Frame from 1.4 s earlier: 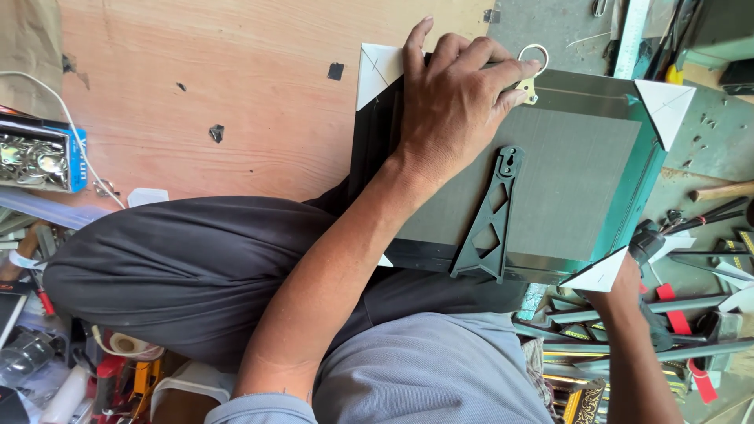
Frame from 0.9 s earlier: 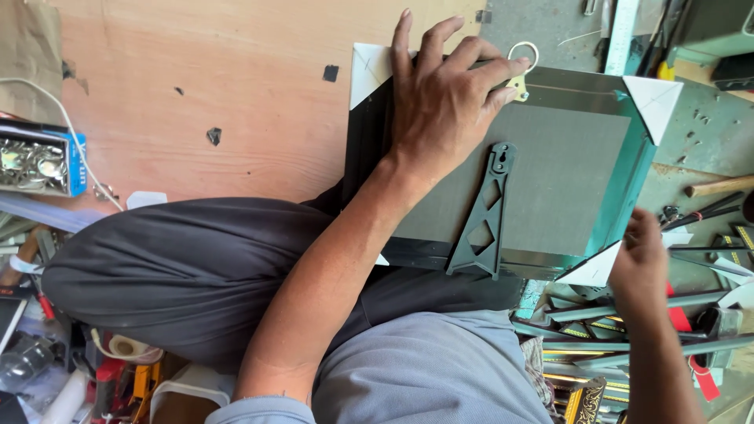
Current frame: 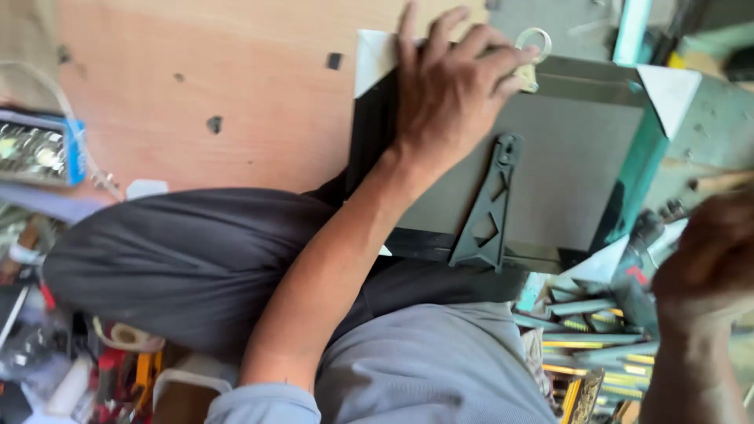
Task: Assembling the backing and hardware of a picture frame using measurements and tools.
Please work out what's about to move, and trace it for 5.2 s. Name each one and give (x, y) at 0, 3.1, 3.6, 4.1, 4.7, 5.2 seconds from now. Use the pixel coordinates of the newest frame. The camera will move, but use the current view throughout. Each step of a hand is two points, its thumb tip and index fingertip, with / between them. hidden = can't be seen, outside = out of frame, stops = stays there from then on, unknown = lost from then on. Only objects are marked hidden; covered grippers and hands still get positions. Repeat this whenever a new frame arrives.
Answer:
black cordless drill with red switch: (640, 253) hidden hidden hidden (662, 277) (635, 279)
black picture frame with white corners: (518, 163) (500, 169) (504, 166) (515, 177) (529, 168) (528, 176)
brass ring hanger: (529, 67) (529, 85) (534, 81) (546, 85) (538, 80) (532, 85)
left hand: (510, 93)/(530, 67) (515, 84)/(540, 68) (520, 88)/(542, 70) (534, 101)/(552, 73) (524, 100)/(549, 66) (515, 122)/(521, 28)

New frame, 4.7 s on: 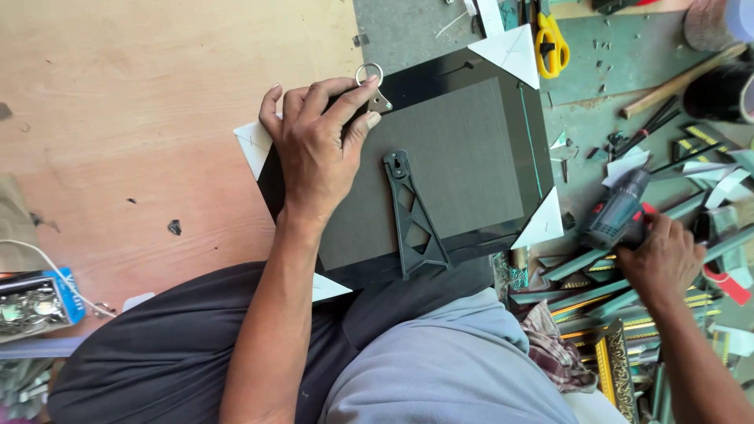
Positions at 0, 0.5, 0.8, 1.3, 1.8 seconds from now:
black cordless drill with red switch: (617, 214) (587, 225) stops
black picture frame with white corners: (403, 171) (404, 178) (412, 182) (406, 179) (406, 174)
left hand: (375, 114)/(375, 81) (377, 134)/(331, 62) (385, 135)/(348, 86) (386, 133)/(355, 81) (386, 130)/(354, 64)
right hand: (623, 244)/(654, 223) (569, 129)/(579, 125) (564, 116)/(569, 111) (585, 107)/(593, 95) (586, 70)/(583, 59)

